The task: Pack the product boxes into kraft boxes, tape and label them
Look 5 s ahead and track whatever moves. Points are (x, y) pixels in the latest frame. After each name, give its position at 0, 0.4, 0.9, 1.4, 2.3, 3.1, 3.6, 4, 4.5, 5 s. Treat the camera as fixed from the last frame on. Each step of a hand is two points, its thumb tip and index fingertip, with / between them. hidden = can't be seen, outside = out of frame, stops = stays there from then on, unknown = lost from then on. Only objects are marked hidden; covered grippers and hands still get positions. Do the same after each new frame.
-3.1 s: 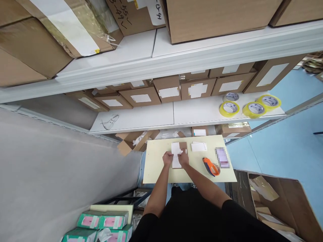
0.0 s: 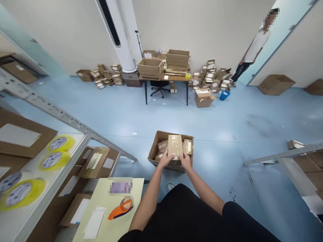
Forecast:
small taped kraft box: (175, 147) (185, 147) (187, 150) stops
orange and blue tape dispenser: (121, 209) (121, 209) (121, 209) (121, 209) (121, 209) (127, 218) (103, 231) outside outside outside
left hand: (174, 155)/(169, 145) (179, 146)/(174, 138) (161, 155)/(158, 148) (139, 181)/(135, 173) outside outside outside outside outside outside
right hand: (178, 155)/(179, 150) (191, 149)/(193, 144) (170, 153)/(170, 147) (147, 179)/(147, 170) (117, 224)/(116, 212) (124, 224)/(125, 222) outside/(107, 236) outside outside outside

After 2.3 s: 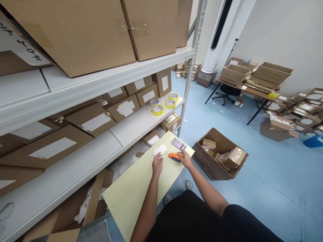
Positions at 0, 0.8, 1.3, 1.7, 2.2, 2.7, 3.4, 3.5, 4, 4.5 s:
orange and blue tape dispenser: (175, 157) (178, 161) (172, 153) (166, 157) (160, 154) (164, 143) (153, 126) (147, 123) (141, 127) (145, 126)
left hand: (162, 157)/(160, 153) (160, 167)/(161, 166) (158, 155)/(157, 152) (158, 159)/(159, 159) (151, 155)/(152, 156) (154, 138)/(158, 140) (146, 143)/(136, 135) (145, 146)/(135, 138) (138, 159)/(130, 152) (151, 166)/(145, 160)
right hand: (179, 156)/(179, 150) (176, 161)/(177, 161) (174, 158)/(174, 156) (167, 163)/(168, 157) (162, 160)/(162, 154) (166, 149)/(168, 146) (159, 130)/(157, 127) (153, 127)/(151, 124) (148, 128)/(143, 124) (155, 147)/(151, 143)

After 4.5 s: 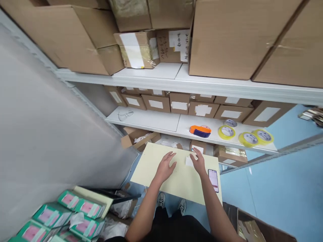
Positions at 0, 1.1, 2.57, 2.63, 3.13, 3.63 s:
green product box: hidden outside outside outside (64, 226) (124, 175)
left hand: (175, 162)/(176, 153) outside outside outside (72, 239)/(66, 228) unknown
right hand: (191, 154)/(192, 148) (68, 226)/(73, 209) outside outside (70, 235)/(79, 215) (126, 185)/(132, 172)

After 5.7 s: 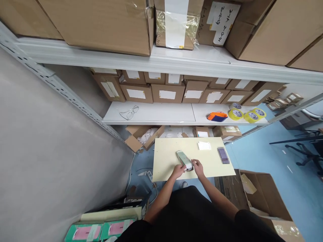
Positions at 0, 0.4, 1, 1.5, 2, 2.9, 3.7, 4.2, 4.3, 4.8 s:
green product box: (184, 160) (184, 152) (181, 153) (182, 154) (182, 155) (181, 156) stops
white tumbler with lid: hidden hidden (182, 153) (182, 154) (182, 155) (194, 145) (189, 148) (194, 146) stops
left hand: (184, 163)/(185, 169) (182, 154)/(181, 151) (178, 148)/(178, 143) (177, 159)/(182, 147) (182, 162)/(182, 149) (181, 161)/(179, 148) (194, 146)/(189, 137) (201, 145)/(195, 134) (201, 144)/(195, 132) (197, 142)/(188, 127)
right hand: (191, 161)/(191, 160) (186, 157)/(186, 148) (184, 157)/(184, 149) (182, 158)/(181, 149) (183, 159)/(181, 152) (196, 143)/(199, 135) (194, 147)/(196, 136) (192, 157)/(203, 141) stops

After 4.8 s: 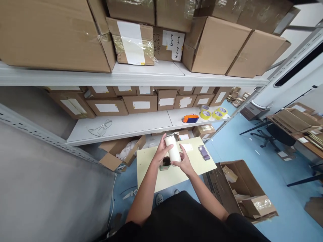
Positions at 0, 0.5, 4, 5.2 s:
green product box: (165, 163) (165, 163) (148, 156) (152, 158)
left hand: (174, 145)/(166, 133) (173, 148)/(166, 136) (147, 154)/(145, 153) (175, 170)/(174, 168)
right hand: (171, 163)/(180, 145) (171, 163)/(181, 145) (150, 156)/(151, 155) (192, 124)/(189, 119)

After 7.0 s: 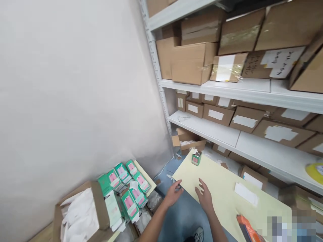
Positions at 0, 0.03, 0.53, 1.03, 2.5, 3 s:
left hand: (185, 189)/(182, 181) (183, 189)/(181, 181) (115, 235)/(119, 222) outside outside outside
right hand: (196, 187)/(198, 179) (194, 188)/(196, 180) (148, 214)/(154, 201) outside/(80, 234) outside outside

